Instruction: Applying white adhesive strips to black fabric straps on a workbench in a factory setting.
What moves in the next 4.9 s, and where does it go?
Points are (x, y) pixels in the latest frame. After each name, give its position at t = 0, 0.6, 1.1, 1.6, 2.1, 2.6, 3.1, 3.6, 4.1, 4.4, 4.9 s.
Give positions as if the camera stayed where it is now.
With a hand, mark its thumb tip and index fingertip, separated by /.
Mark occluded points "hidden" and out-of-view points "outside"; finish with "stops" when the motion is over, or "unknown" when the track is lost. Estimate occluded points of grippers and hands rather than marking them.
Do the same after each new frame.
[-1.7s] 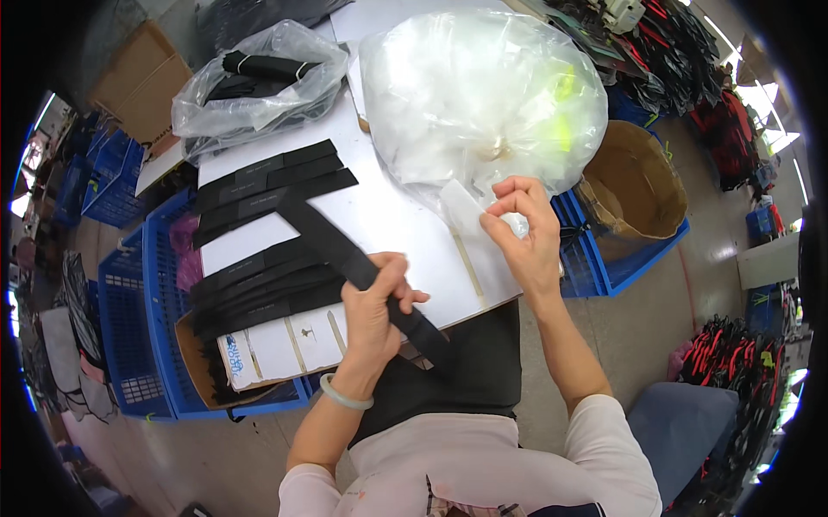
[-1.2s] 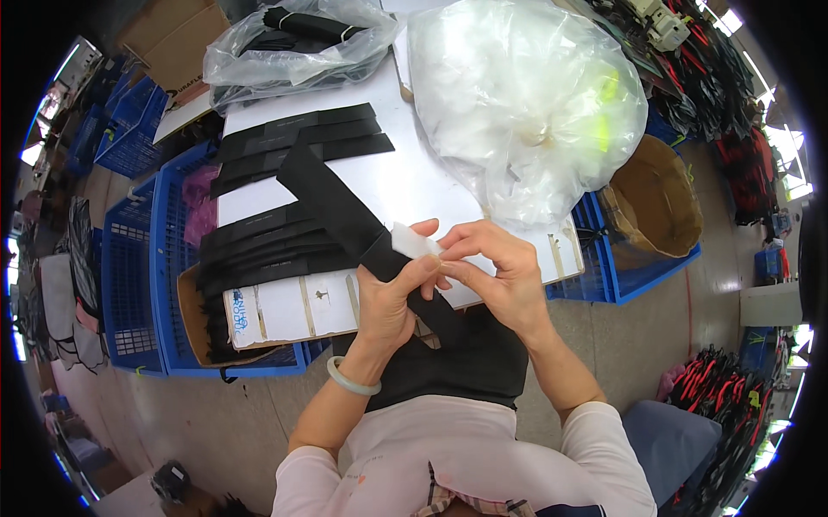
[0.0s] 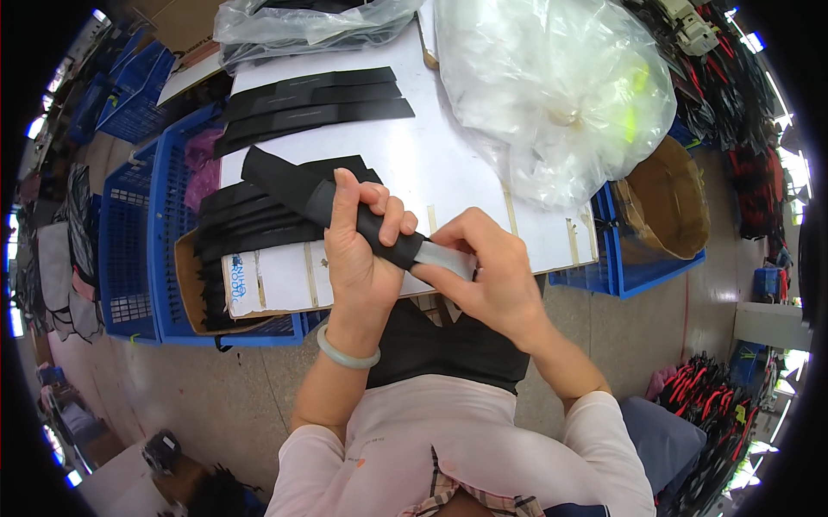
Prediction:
black fabric strap: (362, 220) (374, 230) (358, 226) (382, 240) (465, 252) stops
translucent white strip: (437, 258) (415, 264) hidden hidden hidden hidden hidden hidden hidden hidden hidden
left hand: (331, 173)/(366, 202) (330, 172)/(364, 200) (309, 176)/(343, 201) (423, 246)/(468, 222) (461, 307)/(463, 282) (480, 291)/(496, 261) (483, 290)/(501, 257) (482, 286)/(508, 255) (488, 286)/(510, 260) (490, 285)/(505, 258) (496, 280)/(509, 255)
right hand: (430, 264)/(453, 255) (416, 275)/(419, 258) (410, 295)/(402, 259) (456, 276)/(457, 270) (517, 261)/(517, 246) (517, 281)/(521, 252) (518, 277)/(522, 253) (521, 275)/(524, 252) (524, 276)/(528, 254) (503, 265)/(505, 249) (420, 269)/(424, 253)

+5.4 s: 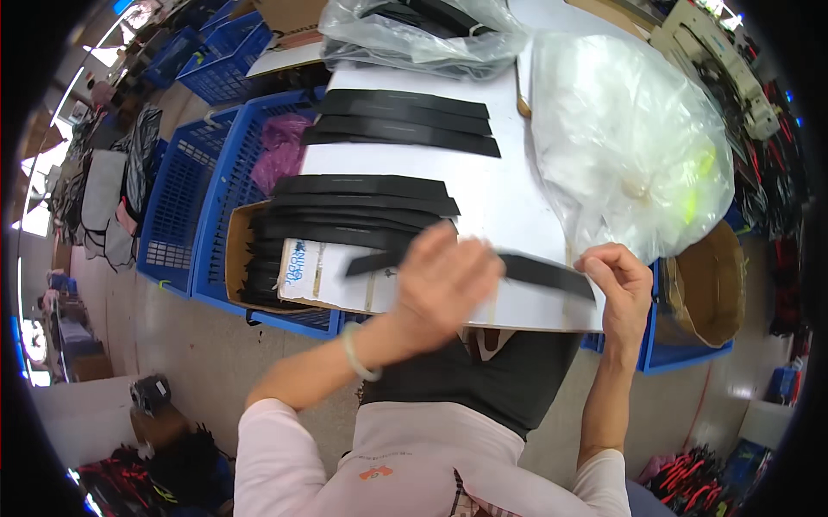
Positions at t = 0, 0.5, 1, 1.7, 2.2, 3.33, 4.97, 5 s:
black fabric strap: (472, 261) (358, 202) (358, 192) stops
black fabric strap: (401, 137) (395, 136) (371, 159) (387, 129) (424, 208) (488, 224) (506, 267) (503, 269)
black fabric strap: (401, 127) (393, 124) (365, 169) (394, 128) stops
left hand: (481, 278)/(496, 265) (404, 222)/(391, 198) (413, 195)/(400, 177) (402, 200)/(396, 185) (435, 217)/(437, 195) (459, 174)/(488, 189) (548, 285)/(554, 268) (545, 287)/(551, 267)
right hand: (588, 265)/(585, 261) (426, 146)/(426, 131) (432, 171)/(440, 160) (423, 136)/(427, 132) (469, 256)/(468, 259) (495, 274)/(523, 244) (554, 323)/(562, 319) (551, 324)/(558, 320)

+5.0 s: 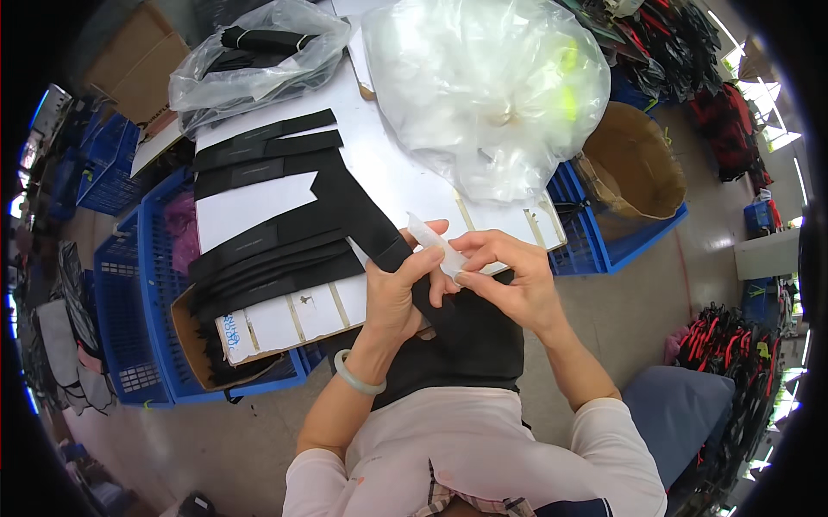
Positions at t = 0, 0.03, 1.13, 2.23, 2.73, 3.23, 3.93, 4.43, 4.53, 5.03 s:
black fabric strap: (391, 252) (389, 254) (368, 269) (350, 261) (347, 263) (346, 264) (339, 260) (354, 269) (361, 270) (386, 264)
translucent white strip: (437, 247) (437, 249) (421, 255) (421, 295) (418, 289) (390, 281) (359, 275) (332, 271) (344, 275) hidden
left hand: (440, 250)/(445, 229) (437, 252)/(442, 230) (419, 263)/(416, 237) (297, 208)/(335, 235) (289, 217)/(330, 236) (290, 218)/(324, 236) (288, 217)/(322, 232) (353, 247)/(401, 253) (377, 252)/(411, 255) (433, 257)/(434, 267)
right hand: (468, 280)/(473, 273) (466, 282)/(470, 275) (432, 273)/(429, 259) (419, 295)/(439, 293) (417, 295)/(430, 286) (410, 297)/(411, 286) (388, 320)/(375, 277) (434, 287)/(431, 243) (431, 284)/(427, 240) (393, 263)/(396, 247)

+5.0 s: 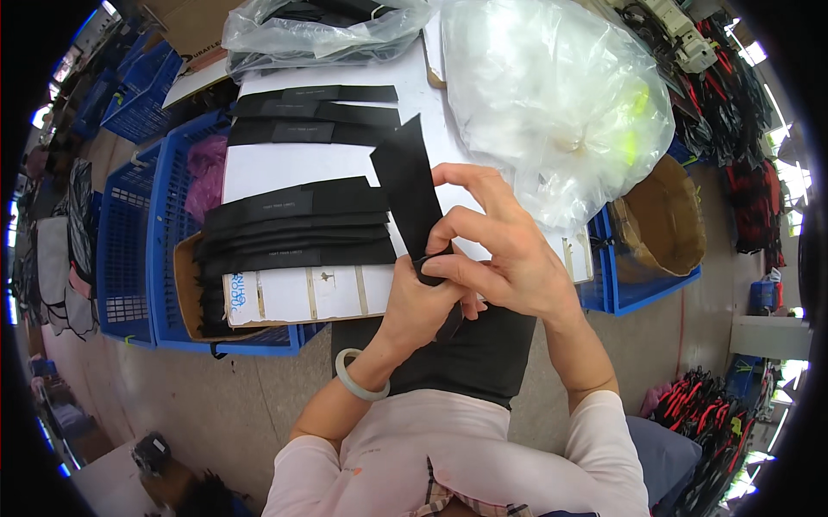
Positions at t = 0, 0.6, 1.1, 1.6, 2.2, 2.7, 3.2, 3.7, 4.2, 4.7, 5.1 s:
black fabric strap: (430, 261) (425, 242) (460, 271) (463, 268) (457, 269) (459, 270) (464, 272) (464, 274) (471, 271) (451, 288) (293, 194)
left hand: (477, 265)/(475, 275) (414, 220)/(458, 213) (346, 242)/(356, 226) (464, 316)/(492, 282) (475, 303)/(495, 273) (482, 302)/(500, 274) (492, 297)/(496, 269) (496, 306)/(510, 275) (501, 309)/(519, 278) (474, 313)/(487, 292) (309, 228)/(308, 210)
right hand: (439, 263)/(448, 247) (471, 288)/(478, 275) (499, 294)/(503, 276) (524, 294)/(524, 274) (520, 293)/(521, 274) (524, 291)/(524, 272) (424, 281)/(425, 268) (406, 278)/(420, 272) (407, 278)/(423, 268) (543, 235)/(539, 235) (361, 157)/(356, 145)

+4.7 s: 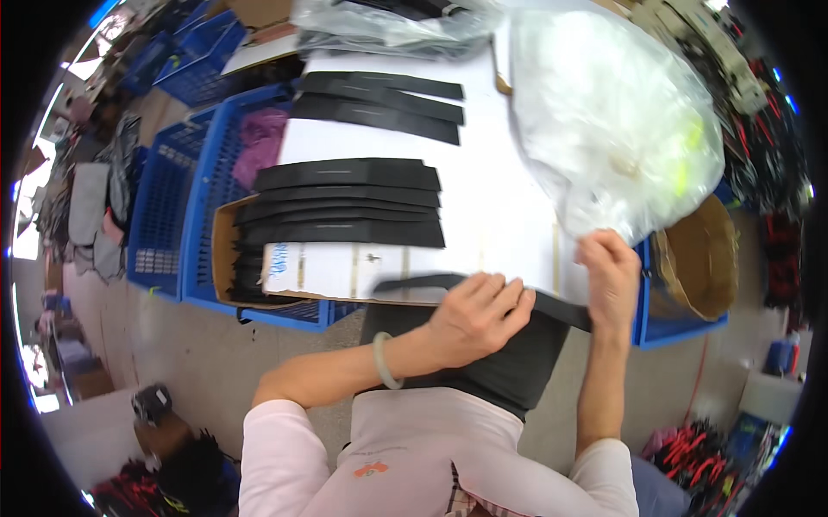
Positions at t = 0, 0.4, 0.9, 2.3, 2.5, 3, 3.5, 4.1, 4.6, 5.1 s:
black fabric strap: (489, 287) (341, 172) (326, 171) stops
black fabric strap: (371, 115) (371, 115) (342, 146) (481, 213) (468, 224) (462, 243) (482, 235) (459, 242) (445, 233) (438, 224)
translucent white strip: hidden hidden hidden hidden hidden (582, 185) (517, 243) (502, 248) (494, 280) (489, 270)
left hand: (510, 313)/(525, 294) (358, 208)/(359, 190) (337, 182)/(328, 159) (476, 176)/(496, 197) (469, 170)/(468, 210) (473, 205)/(471, 239) (529, 256)/(525, 232) (469, 209)/(488, 227) (415, 176)/(446, 209) (400, 169)/(431, 201)
right hand: (586, 246)/(582, 246) (421, 145)/(417, 133) (380, 137)/(393, 145) (488, 258)/(504, 245) (515, 251)/(517, 246) (592, 182)/(590, 188) (529, 288)/(539, 281) (505, 269)/(513, 259) (489, 284)/(512, 284) (497, 295)/(516, 286)

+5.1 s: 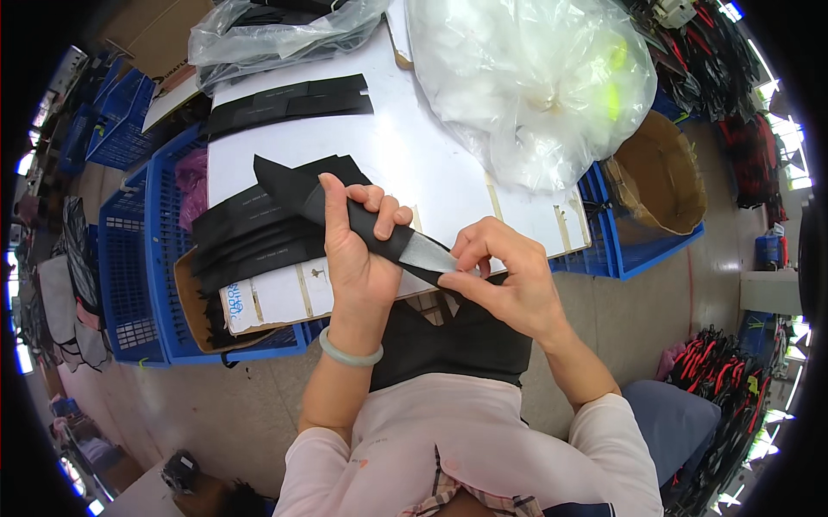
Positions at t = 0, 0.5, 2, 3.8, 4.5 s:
black fabric strap: (366, 225) (376, 221) (364, 223) (458, 253) (452, 252)
translucent white strip: (432, 256) (416, 246) hidden hidden hidden
left hand: (315, 181)/(354, 204) (330, 174)/(366, 199) (317, 191)/(394, 202) (472, 283)/(487, 247) (481, 278)/(489, 249)
right hand: (447, 279)/(464, 266) (414, 267)/(417, 245) (441, 293)/(440, 259) (516, 265)/(518, 245) (522, 263)/(524, 244)

